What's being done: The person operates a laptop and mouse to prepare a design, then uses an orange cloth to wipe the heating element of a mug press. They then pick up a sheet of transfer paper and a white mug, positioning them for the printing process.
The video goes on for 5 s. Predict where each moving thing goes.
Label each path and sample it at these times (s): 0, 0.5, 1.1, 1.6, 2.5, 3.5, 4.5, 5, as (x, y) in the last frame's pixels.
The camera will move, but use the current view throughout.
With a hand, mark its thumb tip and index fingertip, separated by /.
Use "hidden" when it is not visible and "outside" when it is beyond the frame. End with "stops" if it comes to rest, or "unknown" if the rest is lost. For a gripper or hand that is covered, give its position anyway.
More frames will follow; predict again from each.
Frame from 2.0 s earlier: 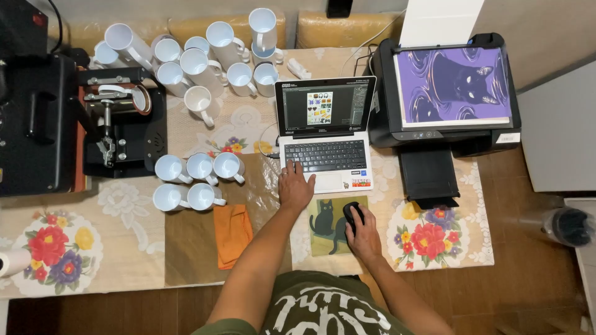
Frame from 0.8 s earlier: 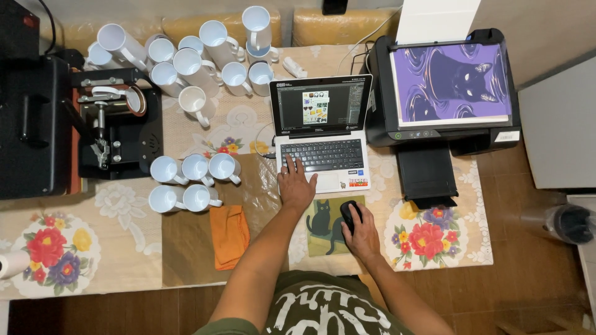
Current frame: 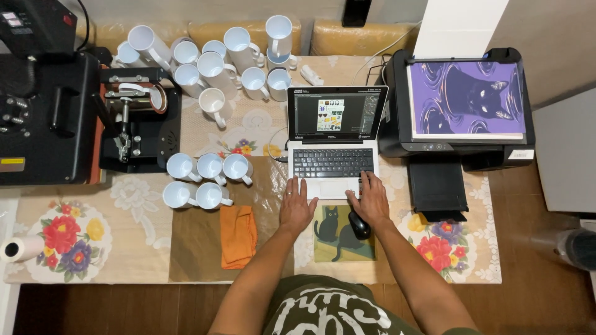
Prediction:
left hand: (317, 199)/(303, 182) (317, 199)/(303, 183) (316, 199)/(302, 183) (317, 199)/(302, 183) (315, 201)/(302, 184) (316, 198)/(302, 184) (325, 176)/(308, 163) (322, 184)/(306, 168)
right hand: (346, 191)/(362, 172) (350, 181)/(363, 162) (344, 194)/(357, 177) (348, 228)/(357, 208) (348, 228)/(350, 214) (348, 229)/(350, 215) (344, 228)/(350, 210) (351, 229)/(353, 215)

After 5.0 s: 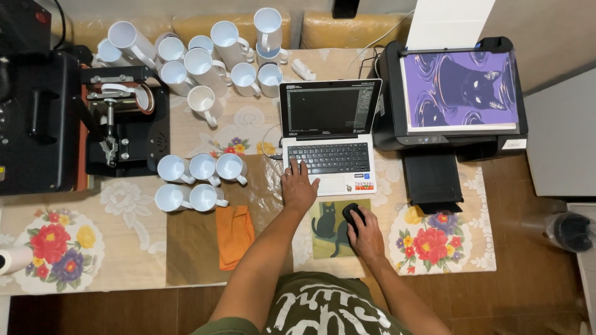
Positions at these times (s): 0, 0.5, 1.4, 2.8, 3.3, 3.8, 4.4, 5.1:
left hand: (319, 180)/(302, 164) (316, 191)/(300, 174) stops

